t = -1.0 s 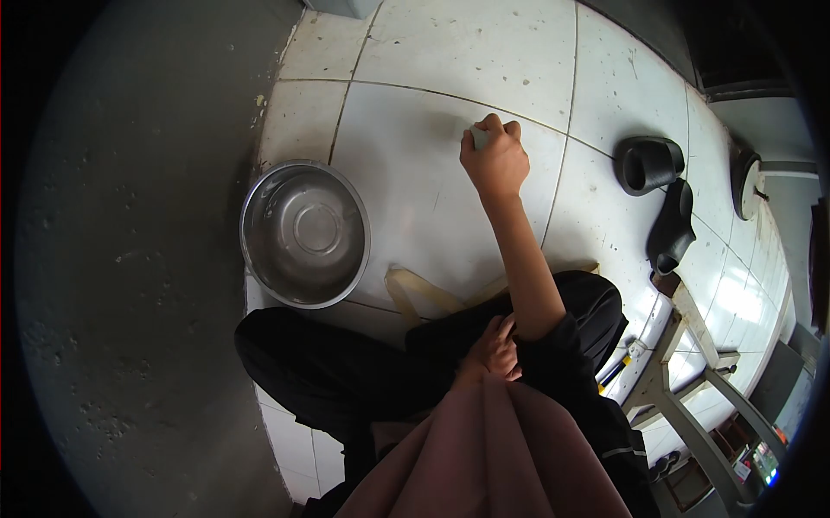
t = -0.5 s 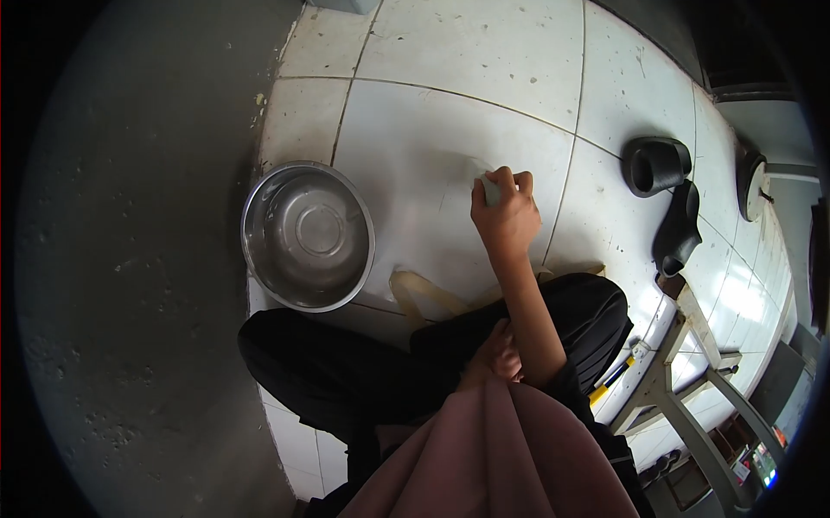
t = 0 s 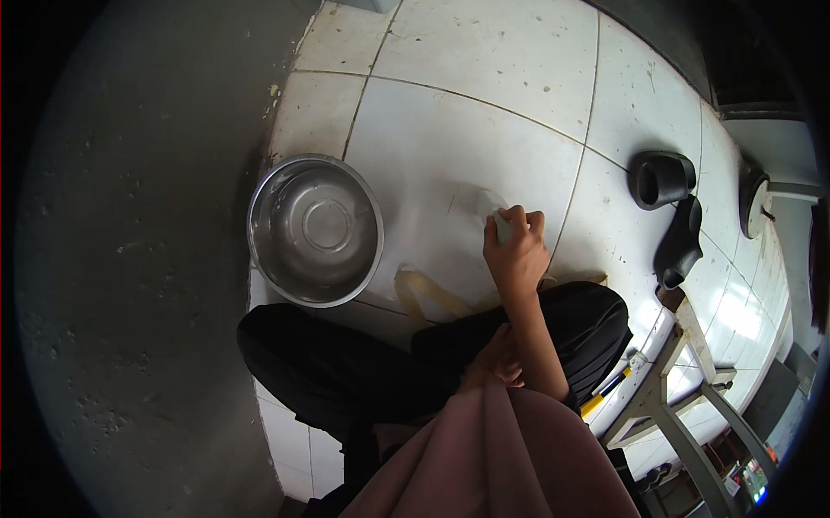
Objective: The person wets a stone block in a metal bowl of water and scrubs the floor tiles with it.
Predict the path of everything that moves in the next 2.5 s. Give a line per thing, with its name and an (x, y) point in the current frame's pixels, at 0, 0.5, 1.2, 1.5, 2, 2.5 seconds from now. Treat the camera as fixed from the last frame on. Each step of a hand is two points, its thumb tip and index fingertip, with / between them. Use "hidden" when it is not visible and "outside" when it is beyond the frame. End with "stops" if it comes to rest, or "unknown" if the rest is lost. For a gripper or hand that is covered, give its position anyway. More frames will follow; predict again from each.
pale grey-green stone block: (499, 221) (508, 185) (498, 223) (493, 145) (534, 127) (498, 148)
left hand: (526, 368)/(530, 346) (532, 365)/(535, 344) (532, 365)/(525, 343) (519, 375)/(512, 353) (533, 368)/(532, 345) (532, 371)/(538, 341)
right hand: (492, 215)/(504, 210) (499, 180)/(512, 174) (490, 218)/(503, 215) (484, 142)/(497, 136) (527, 122)/(540, 120) (487, 148)/(498, 139)

